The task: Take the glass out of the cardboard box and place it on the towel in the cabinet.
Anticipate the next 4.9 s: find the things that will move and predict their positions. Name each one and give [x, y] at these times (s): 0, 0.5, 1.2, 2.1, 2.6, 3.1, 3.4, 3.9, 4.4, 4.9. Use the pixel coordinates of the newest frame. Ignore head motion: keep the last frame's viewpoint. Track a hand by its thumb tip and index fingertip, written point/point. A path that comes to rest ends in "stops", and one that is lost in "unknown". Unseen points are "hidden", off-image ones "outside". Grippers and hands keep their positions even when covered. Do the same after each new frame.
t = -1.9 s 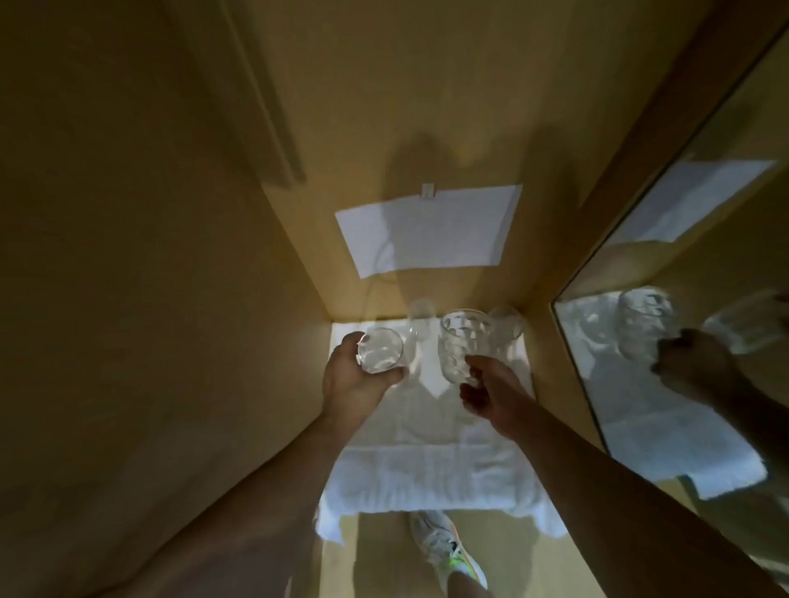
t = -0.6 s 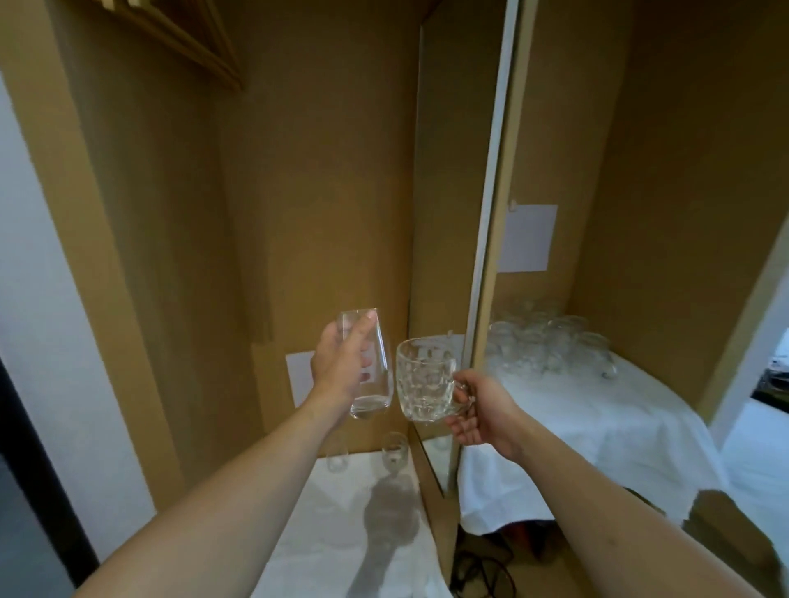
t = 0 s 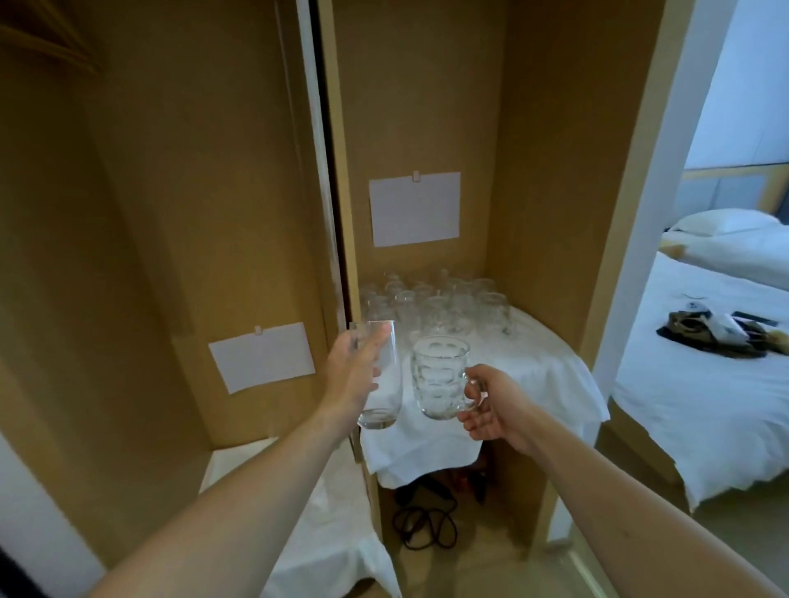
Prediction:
tall clear drinking glass: [378, 374] [431, 348] [440, 326] [433, 342] [428, 332] [424, 315] [417, 319] stops
dimpled glass mug with handle: [441, 377] [492, 367] [479, 331] [475, 334] [470, 339] [475, 337] [471, 334] [449, 340] [450, 339] [455, 332]
left hand: [388, 321]/[375, 343] [450, 323]/[420, 322] [456, 323]/[429, 317] [460, 364]/[420, 346] [450, 355]/[423, 324] [427, 332]/[426, 309] [428, 332]/[424, 305] [423, 329]/[420, 307] [423, 334]/[420, 308] [446, 322]/[426, 288]
right hand: [468, 376]/[478, 401] [510, 364]/[513, 383] [485, 342]/[486, 352] [478, 347]/[475, 335] [474, 352]/[475, 336] [477, 351]/[479, 335] [479, 348]/[473, 317] [457, 337]/[437, 322] [455, 338]/[433, 308] [473, 339]/[458, 301]

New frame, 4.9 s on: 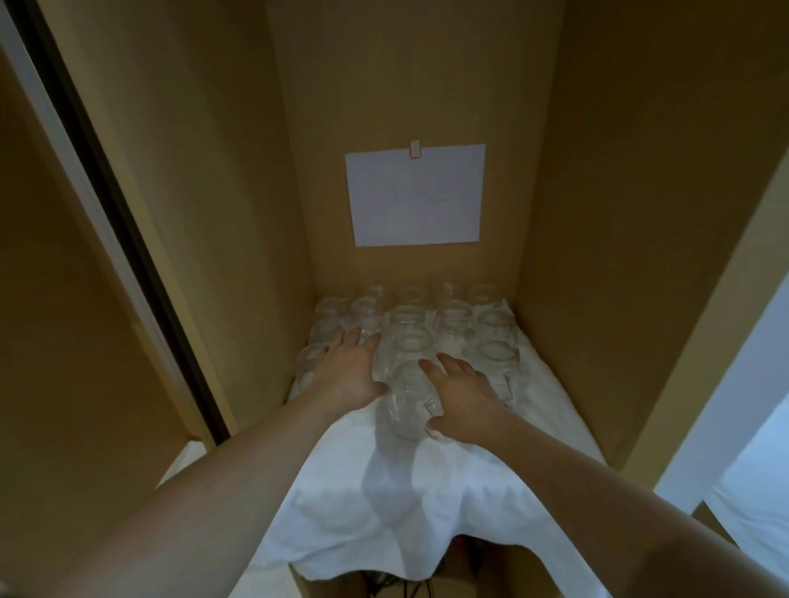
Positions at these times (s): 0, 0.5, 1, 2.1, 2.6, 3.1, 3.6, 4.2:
left hand: [392, 386]/[378, 325] [376, 439]/[357, 381] [307, 483]/[290, 417] outside/[0, 532] [70, 483]/[67, 452] [165, 442]/[166, 426] [233, 434]/[223, 418] [248, 440]/[244, 424]
right hand: [428, 422]/[423, 354] [413, 452]/[401, 385] [340, 494]/[327, 419] outside/[67, 544] [101, 506]/[128, 466] [204, 479]/[232, 462] [274, 463]/[302, 465] [276, 464]/[282, 469]

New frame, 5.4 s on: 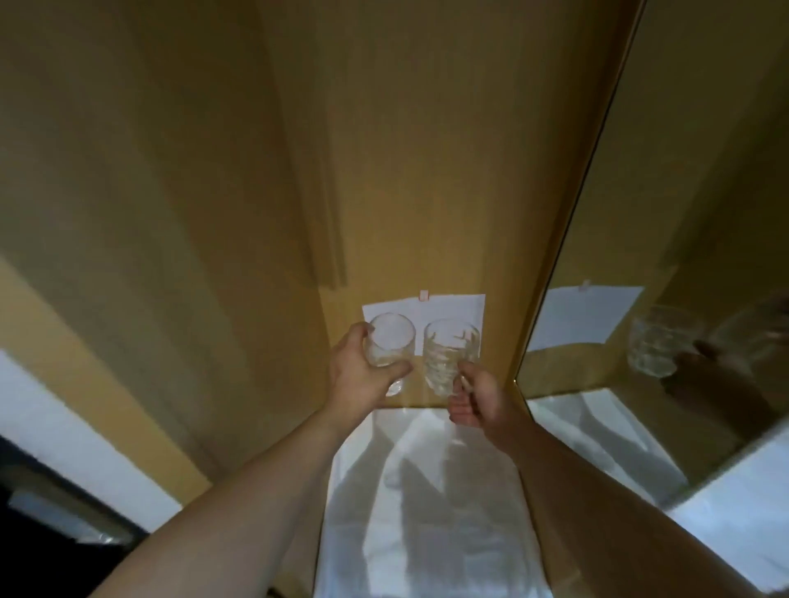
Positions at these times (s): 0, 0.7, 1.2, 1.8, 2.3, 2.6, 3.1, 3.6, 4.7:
tall clear drinking glass: [390, 350] [363, 353] [499, 508] outside outside outside outside outside outside
dimpled glass mug with handle: [451, 355] [473, 361] [595, 476] outside outside outside outside outside outside
left hand: [412, 363]/[377, 332] [395, 344]/[345, 305] [614, 526]/[516, 429] unknown
right hand: [458, 361]/[462, 387] [510, 397]/[511, 453] [717, 563]/outside unknown

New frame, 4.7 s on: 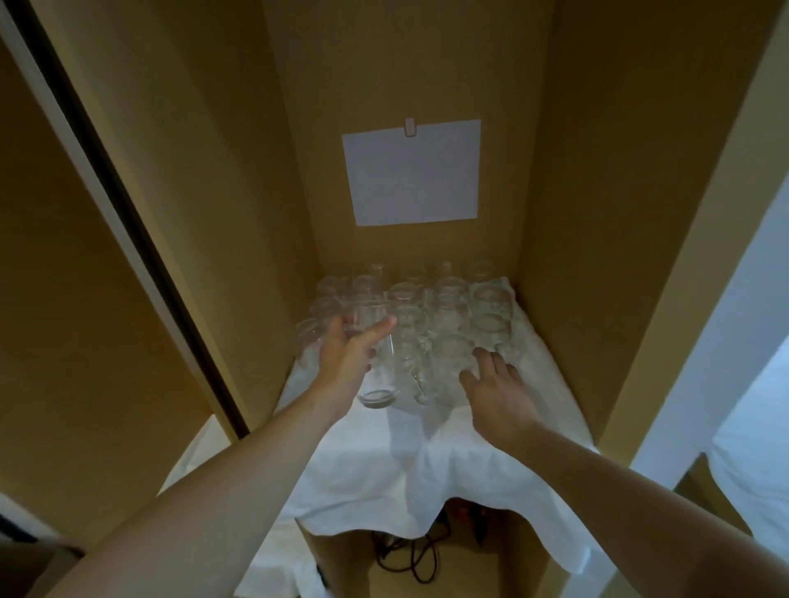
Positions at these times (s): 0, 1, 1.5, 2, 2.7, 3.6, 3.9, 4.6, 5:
tall clear drinking glass: [375, 354] [523, 327] [546, 370] [535, 381] [519, 380] [511, 376] stops
left hand: [392, 316]/[366, 317] [482, 342]/[453, 310] [455, 343]/[437, 312] [449, 347]/[433, 317] [449, 342]/[433, 312] [436, 335]/[428, 309] [425, 322]/[418, 294] [390, 286]/[388, 278] [360, 263]/[349, 252]
right hand: [489, 402]/[471, 383] [524, 315]/[563, 310] [516, 379]/[534, 325] [512, 386]/[516, 327] [495, 382]/[513, 329] [486, 379]/[498, 325] [471, 361]/[490, 304] [395, 295]/[412, 261] [379, 269]/[386, 243]

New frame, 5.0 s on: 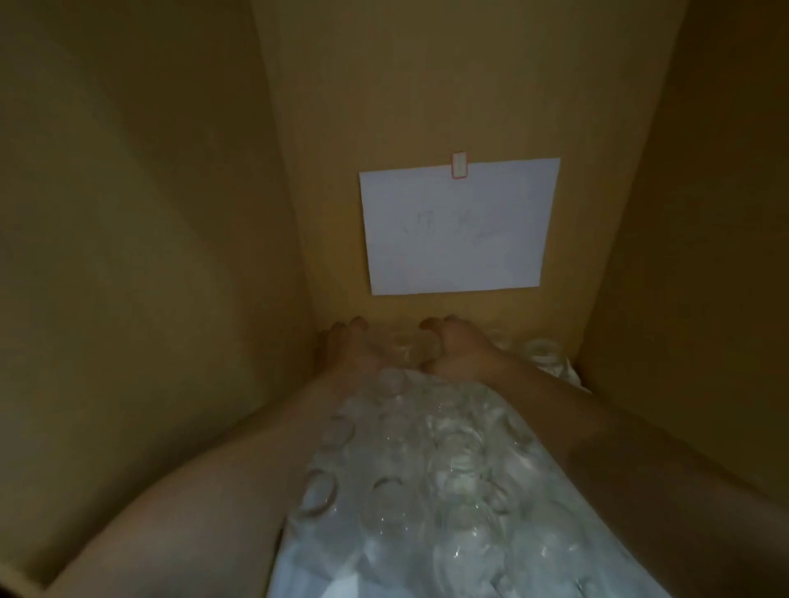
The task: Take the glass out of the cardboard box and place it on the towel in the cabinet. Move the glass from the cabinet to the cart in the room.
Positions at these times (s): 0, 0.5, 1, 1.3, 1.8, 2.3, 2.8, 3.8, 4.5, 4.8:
dimpled glass mug with handle: [341, 354] [339, 361] [345, 361] [357, 339] [378, 262] [439, 383] outside hidden hidden hidden
tall clear drinking glass: [401, 345] [401, 345] [396, 340] [416, 313] [526, 275] outside hidden hidden hidden hidden
left hand: [388, 358]/[366, 333] [377, 351]/[354, 340] [375, 354]/[355, 345] [378, 322]/[362, 308] [402, 241]/[350, 224] [388, 440]/[413, 384] unknown
right hand: [415, 369]/[420, 323] [386, 365]/[386, 338] [387, 367]/[388, 338] [400, 329]/[406, 293] [477, 293]/[541, 233] [684, 519]/outside unknown

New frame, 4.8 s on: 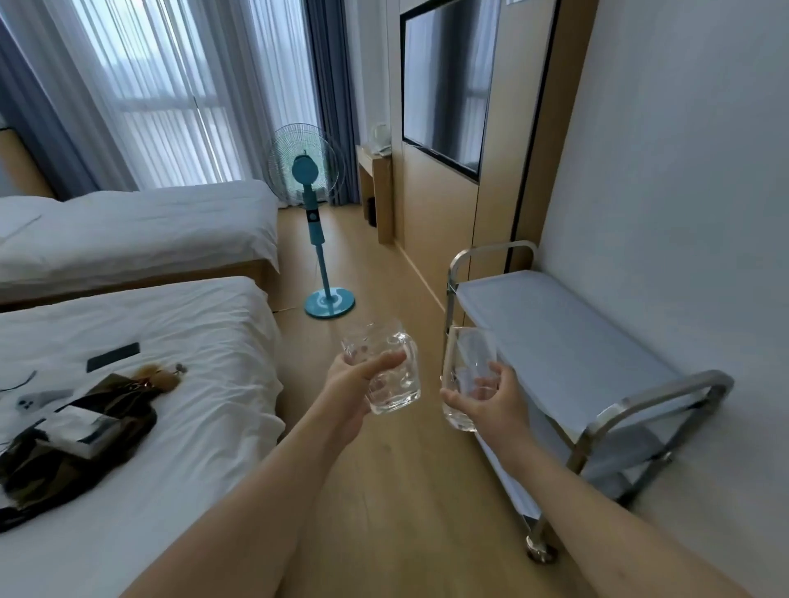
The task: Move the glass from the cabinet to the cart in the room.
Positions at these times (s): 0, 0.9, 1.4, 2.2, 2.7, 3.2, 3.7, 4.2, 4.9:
dimpled glass mug with handle: [383, 366] [432, 274] [450, 257] [473, 264] [519, 263] [532, 272] [537, 269] stops
tall clear drinking glass: [469, 377] [476, 277] [482, 267] [493, 274] [543, 277] [551, 285] [546, 291] [537, 285] [458, 289]
left hand: [407, 363]/[394, 349] [450, 264]/[430, 254] [458, 245]/[448, 241] [475, 248]/[475, 249] [519, 261]/[519, 245] [533, 272]/[534, 258] [537, 270]/[538, 254] [517, 275]/[517, 261] [439, 288]/[450, 282]
right hand: [441, 391]/[485, 360] [461, 281]/[490, 272] [466, 269]/[495, 265] [476, 271]/[505, 276] [527, 272]/[554, 280] [533, 282]/[559, 287] [528, 288]/[555, 294] [518, 283]/[546, 287] [441, 287]/[468, 291]

